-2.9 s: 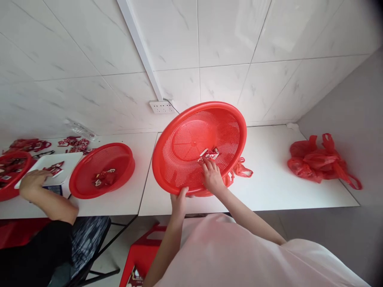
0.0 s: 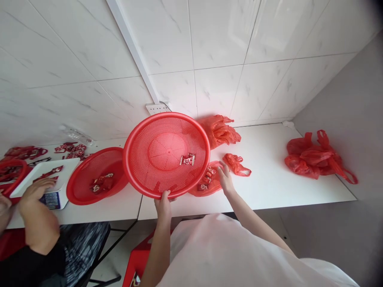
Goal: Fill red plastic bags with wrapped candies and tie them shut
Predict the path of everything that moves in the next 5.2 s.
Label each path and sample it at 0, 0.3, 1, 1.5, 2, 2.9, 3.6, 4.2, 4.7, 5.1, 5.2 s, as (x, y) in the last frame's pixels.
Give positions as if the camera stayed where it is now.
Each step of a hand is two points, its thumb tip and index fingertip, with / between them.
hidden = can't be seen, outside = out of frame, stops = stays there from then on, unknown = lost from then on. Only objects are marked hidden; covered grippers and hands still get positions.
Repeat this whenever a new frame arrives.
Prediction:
red plastic colander: (167, 155) (195, 157) (194, 156) (162, 157) (153, 163) (199, 157) (214, 153) (177, 155) (145, 165) (94, 180) (94, 180)
red plastic colander: (98, 175) (98, 175) (98, 175) (98, 175) (98, 175) (98, 175) (94, 178) (105, 165) (152, 156) (160, 157) (162, 157)
red and white wrapped candies: (187, 159) (207, 163) (209, 171) (218, 173) (209, 177) hidden hidden hidden hidden hidden hidden
left hand: (170, 189)/(166, 184) (180, 190)/(176, 183) (181, 188)/(178, 181) (158, 190)/(155, 185) (154, 196)/(151, 193) (147, 176)/(149, 177) (112, 189)/(116, 185) (115, 189)/(120, 182) (148, 188)/(150, 183) (155, 186)/(157, 183) (158, 183)/(159, 181)

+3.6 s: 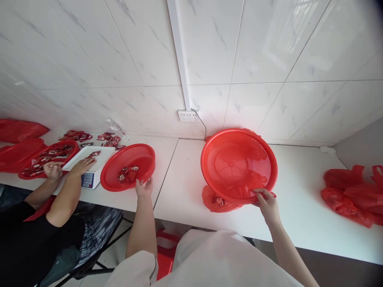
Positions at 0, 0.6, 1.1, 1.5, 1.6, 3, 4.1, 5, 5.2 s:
red plastic colander: (239, 166) (201, 161) (174, 165) (136, 170) stops
red plastic colander: (128, 167) (142, 158) (189, 158) (194, 161) (194, 161) (189, 159) stops
red plastic bag: (218, 200) (218, 200) (218, 200) (218, 200) (218, 200) (232, 194) (239, 214) (229, 213) (236, 221)
left hand: (138, 180)/(142, 177) (143, 181)/(148, 176) (174, 188)/(176, 183) (180, 187)/(182, 185) (182, 185)/(183, 183) (216, 197)/(215, 199) (234, 186)/(237, 200) (226, 195)/(232, 193) (229, 198)/(236, 206)
right hand: (255, 192)/(253, 191) (222, 173)/(218, 170) unknown

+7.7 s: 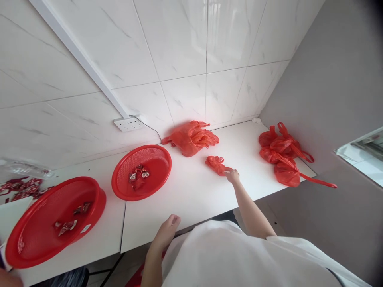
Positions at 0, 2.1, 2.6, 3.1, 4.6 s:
red plastic bag: hidden (184, 208) (187, 201) (188, 197) (184, 196)
left hand: (180, 218)/(180, 223) (174, 195)/(177, 193) unknown

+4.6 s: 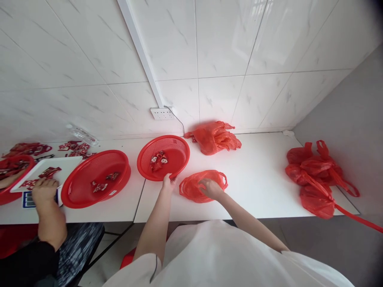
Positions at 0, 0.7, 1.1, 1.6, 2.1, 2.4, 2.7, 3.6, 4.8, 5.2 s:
red plastic colander: (163, 158) (174, 155) (195, 161) (183, 164) (158, 169) (157, 171) (152, 170) (159, 171) (160, 171) (186, 168)
red and yellow wrapped candies: hidden (191, 169) (203, 172) (203, 177) (207, 183) (212, 185) (215, 185) (214, 187) hidden hidden
red wrapped candies: hidden hidden hidden hidden (176, 176) (176, 177) (171, 177) (174, 180) (177, 178) (195, 179)
red and white wrapped candy: hidden (168, 152) (176, 168) (187, 187) (168, 191) (168, 193) (164, 192) (166, 194) (170, 193) (188, 193)
left hand: (172, 173)/(174, 170) (180, 190)/(177, 180) (194, 197)/(190, 188) (183, 197)/(179, 187) (165, 199)/(160, 191) (165, 201)/(160, 194) (161, 200)/(157, 195) (164, 200)/(160, 194) (167, 201)/(162, 195) (185, 204)/(178, 193)
right hand: (201, 188)/(198, 185) (199, 187)/(193, 186) (187, 186)/(194, 173) (205, 174)/(200, 170) (210, 175)/(205, 175) (211, 177)/(208, 178) (213, 180)/(211, 179) (211, 184)/(212, 181) unknown

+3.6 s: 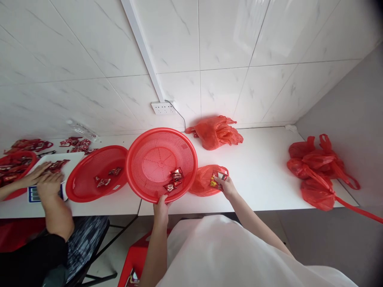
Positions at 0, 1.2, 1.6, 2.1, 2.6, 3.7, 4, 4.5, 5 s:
red plastic colander: (162, 165) (162, 165) (188, 162) (192, 163) (190, 164) (170, 167) (194, 167) (182, 166) (167, 167)
red wrapped candies: (177, 174) (179, 172) (197, 173) (202, 174) (209, 177) hidden hidden hidden hidden
dark red wrapped candy: hidden hidden hidden hidden (198, 182) (182, 182) (195, 185) (204, 179) hidden
red wrapped candy: hidden hidden hidden hidden (190, 180) (172, 183) (188, 186) (191, 182) (179, 182)
red and white wrapped candy: (169, 187) (173, 186) (191, 186) (189, 188) (190, 189) (173, 192) (187, 193) (183, 191) (173, 192)
left hand: (168, 194)/(162, 187) (170, 195)/(165, 188) (188, 197)/(181, 187) (191, 197)/(188, 188) (190, 197)/(186, 188) (175, 198)/(168, 189) (189, 202)/(186, 195) (184, 200)/(179, 191) (174, 198)/(169, 191)

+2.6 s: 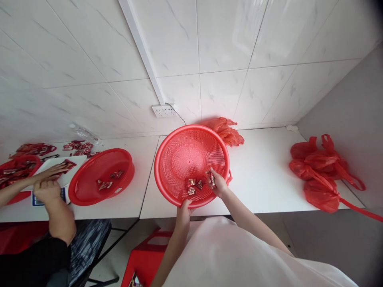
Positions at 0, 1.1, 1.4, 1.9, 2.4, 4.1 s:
red plastic colander: (191, 166) (171, 169) (195, 169) (183, 168) (168, 170) (157, 169)
dark red wrapped candy: (199, 184) (183, 184) (196, 187) (205, 181) hidden (218, 173)
red wrapped candy: (191, 183) (173, 186) (189, 188) (192, 185) (181, 184) (176, 184)
red and white wrapped candy: (191, 191) (175, 194) (189, 195) (184, 194) (174, 195) (165, 195)
left hand: (191, 199)/(188, 191) (177, 201)/(170, 192) (190, 205)/(188, 197) (186, 202)/(180, 193) (175, 200)/(170, 194) (167, 200)/(162, 194)
right hand: (211, 167)/(206, 173) (205, 175)/(205, 173) (194, 191)/(193, 182) (205, 180)/(203, 176) unknown

